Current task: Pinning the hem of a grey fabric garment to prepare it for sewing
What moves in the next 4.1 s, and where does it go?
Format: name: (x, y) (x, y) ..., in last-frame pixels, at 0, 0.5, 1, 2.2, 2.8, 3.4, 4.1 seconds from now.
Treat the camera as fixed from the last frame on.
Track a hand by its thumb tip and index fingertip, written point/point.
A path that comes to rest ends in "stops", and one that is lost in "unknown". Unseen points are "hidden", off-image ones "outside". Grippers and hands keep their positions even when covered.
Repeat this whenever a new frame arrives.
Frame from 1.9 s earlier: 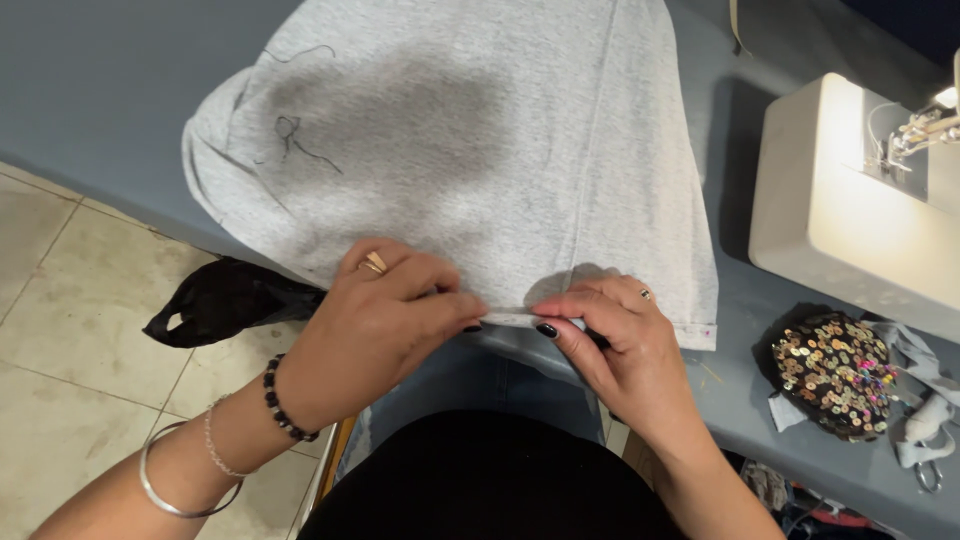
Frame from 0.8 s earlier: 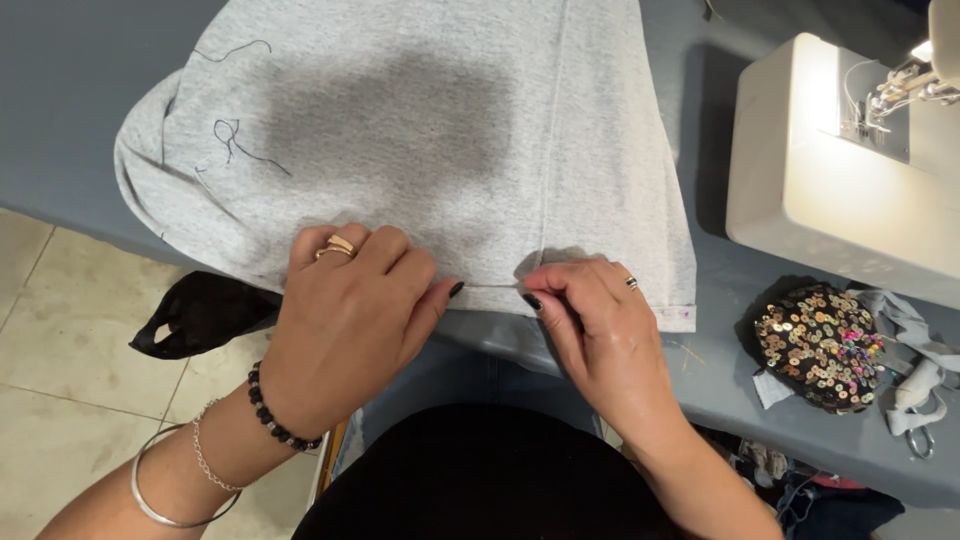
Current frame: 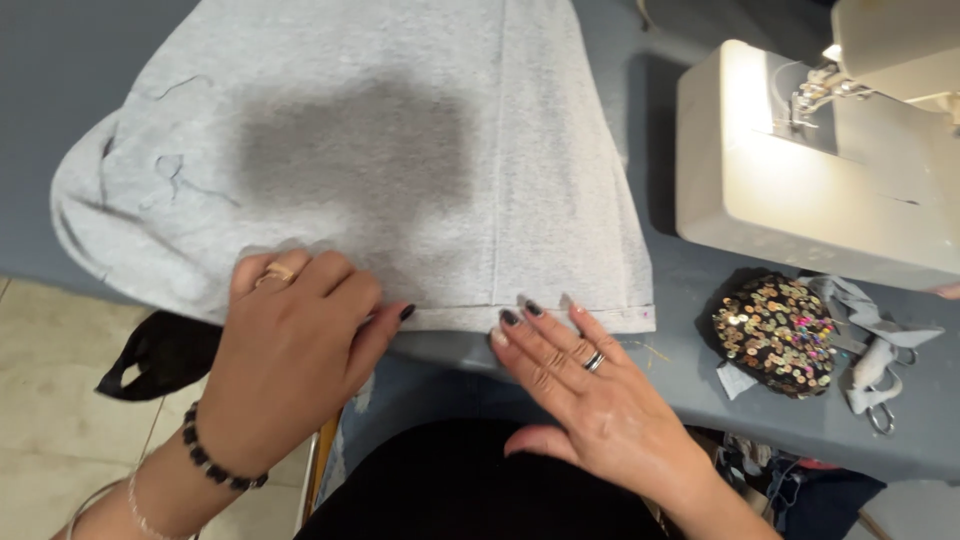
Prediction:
grey fabric garment: (382, 162) (384, 153) (391, 153) (370, 149) (377, 139) stops
left hand: (398, 305)/(356, 326) (397, 309)/(357, 325) (399, 300)/(352, 324) (512, 415)/(487, 326) (512, 404)/(478, 318) (498, 403)/(467, 315) (494, 401)/(463, 313)
right hand: (502, 442)/(499, 339) (510, 312)/(503, 297) (512, 316)/(504, 303) (506, 461)/(535, 337) (735, 428)/(742, 390) (806, 336)/(805, 325) (804, 328)/(802, 318)

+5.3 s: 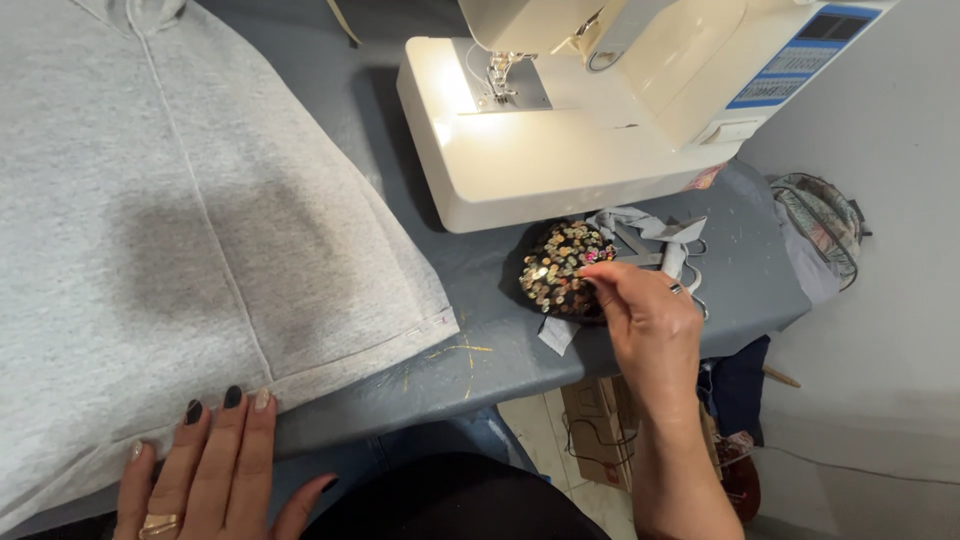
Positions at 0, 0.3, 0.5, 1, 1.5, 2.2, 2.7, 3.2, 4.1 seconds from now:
grey fabric garment: (150, 240) (150, 240) (150, 240) (150, 240) (150, 240) (150, 240) (142, 276) (132, 282) (137, 273)
yellow-headed sewing pin: (579, 273) (594, 280) (602, 283) (585, 305) (574, 299) (309, 370) (315, 324) (299, 352) (285, 377)
left hand: (330, 477)/(262, 402) (330, 477)/(261, 403) (329, 483)/(262, 407) (281, 436)/(266, 403) (338, 470)/(264, 397) (315, 474)/(231, 407) (267, 408)/(252, 413) (259, 397)/(235, 412) (213, 425)/(230, 431)
right hand: (594, 281)/(586, 272) (619, 276)/(613, 268) (625, 280)/(614, 276) (599, 322)/(591, 309) (593, 311)/(586, 289) (362, 370)/(351, 368) (333, 332)/(334, 323) (323, 350)/(324, 344) (318, 371)/(315, 368)

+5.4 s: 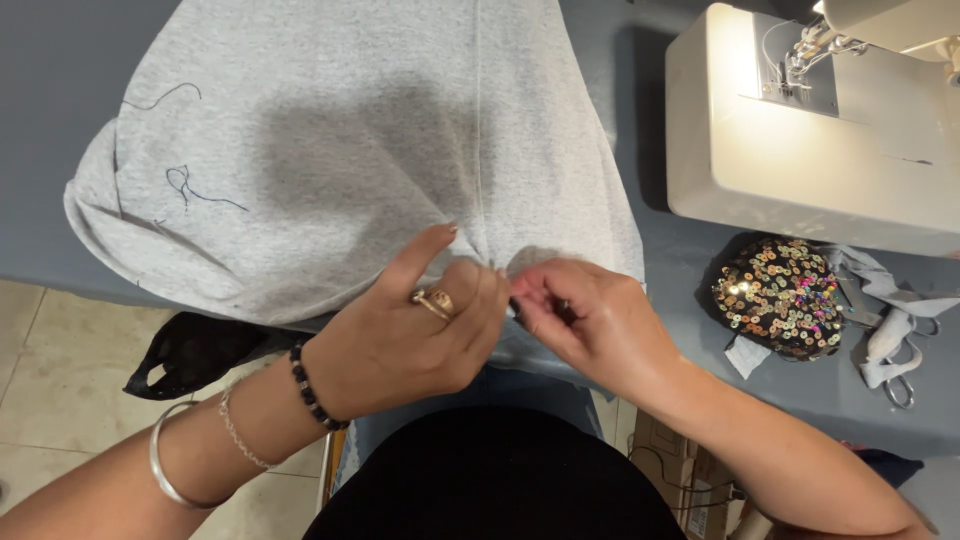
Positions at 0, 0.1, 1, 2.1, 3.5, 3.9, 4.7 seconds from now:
grey fabric garment: (367, 158) (366, 158) (363, 161) (347, 147) (340, 58) (346, 104) (266, 124)
left hand: (500, 296)/(496, 280) (487, 298)/(487, 279) (479, 309)/(485, 296) (453, 337)/(452, 301) unknown
right hand: (519, 303)/(522, 299) (513, 302)/(513, 297) (526, 294)/(524, 291) (574, 320)/(542, 291) (587, 231)/(563, 204) (587, 294)/(566, 261) (524, 327)/(521, 302)

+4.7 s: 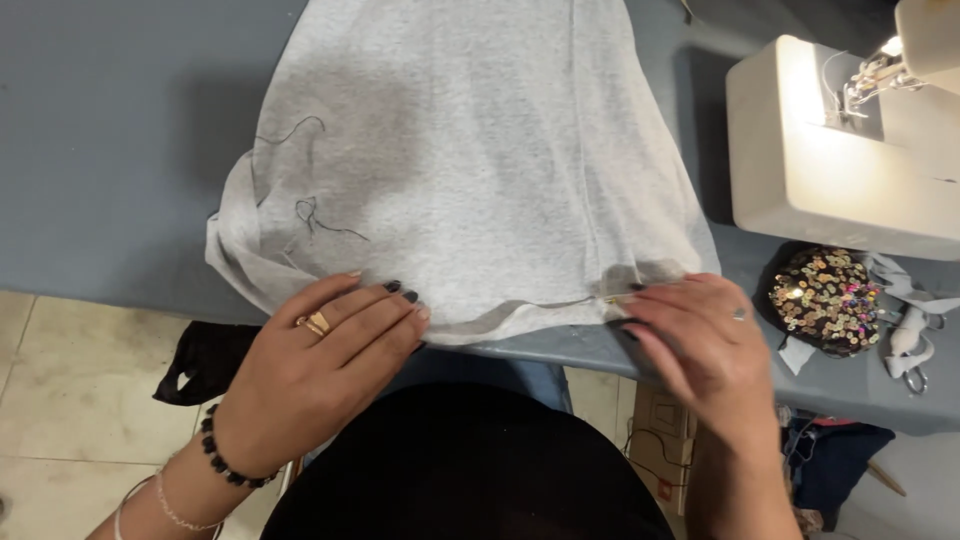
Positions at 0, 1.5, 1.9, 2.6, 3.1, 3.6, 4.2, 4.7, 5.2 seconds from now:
left hand: (409, 333)/(425, 322) (403, 276)/(414, 279) (440, 333)/(463, 304) (447, 301)/(460, 294) (454, 315)/(447, 326) (449, 298)/(433, 315) (443, 307)/(416, 327) (452, 285)/(409, 306) (443, 286)/(399, 310)
right hand: (628, 332)/(629, 310) (534, 301)/(515, 288) (523, 314)/(520, 292) (540, 311)/(532, 307) (534, 322)/(518, 310) (533, 300)/(529, 289) (538, 311)/(539, 314) (539, 295)/(547, 287) (528, 415)/(541, 297)

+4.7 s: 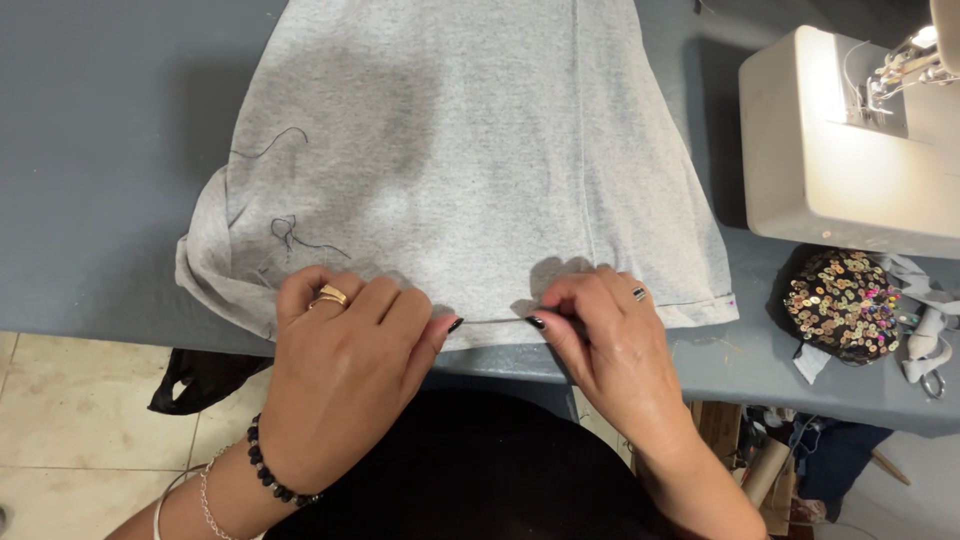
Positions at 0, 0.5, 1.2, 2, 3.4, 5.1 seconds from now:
left hand: (451, 309)/(406, 332) (443, 310)/(396, 336) (444, 326)/(392, 341) (415, 308)/(384, 337) (398, 366)/(423, 335) unknown
right hand: (545, 315)/(553, 305) (536, 440)/(547, 315) (565, 426)/(585, 321) (493, 450)/(506, 316) (505, 447)/(523, 325) outside/(957, 316)

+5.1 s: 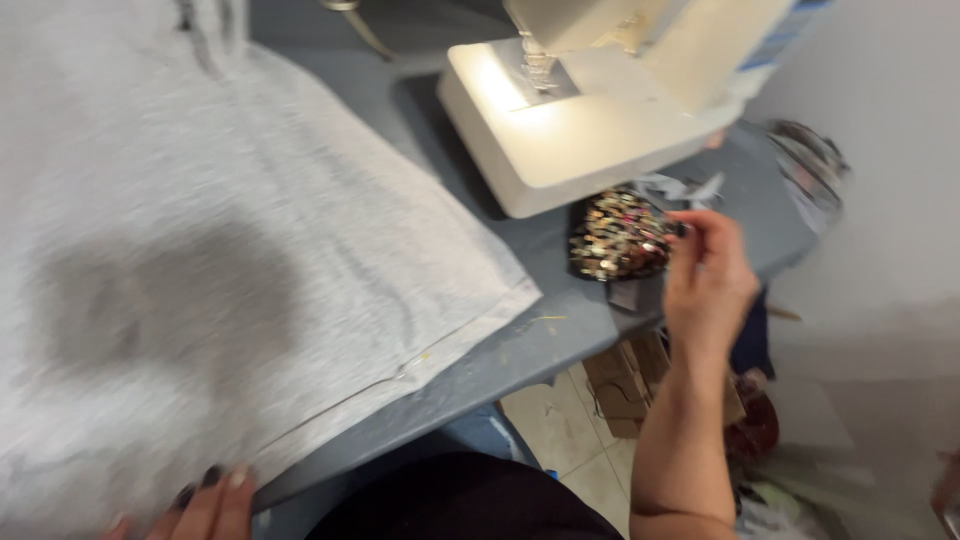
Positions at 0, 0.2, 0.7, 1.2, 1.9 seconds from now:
grey fabric garment: (210, 270) (210, 270) (210, 270) (217, 296) (231, 287)
sewing pin: (666, 224) (628, 270) (285, 439) (282, 441) (271, 456)
right hand: (691, 227)/(683, 220) (651, 270)/(650, 264) (306, 419)/(297, 417) (308, 430)/(304, 428) (293, 446)/(288, 442)

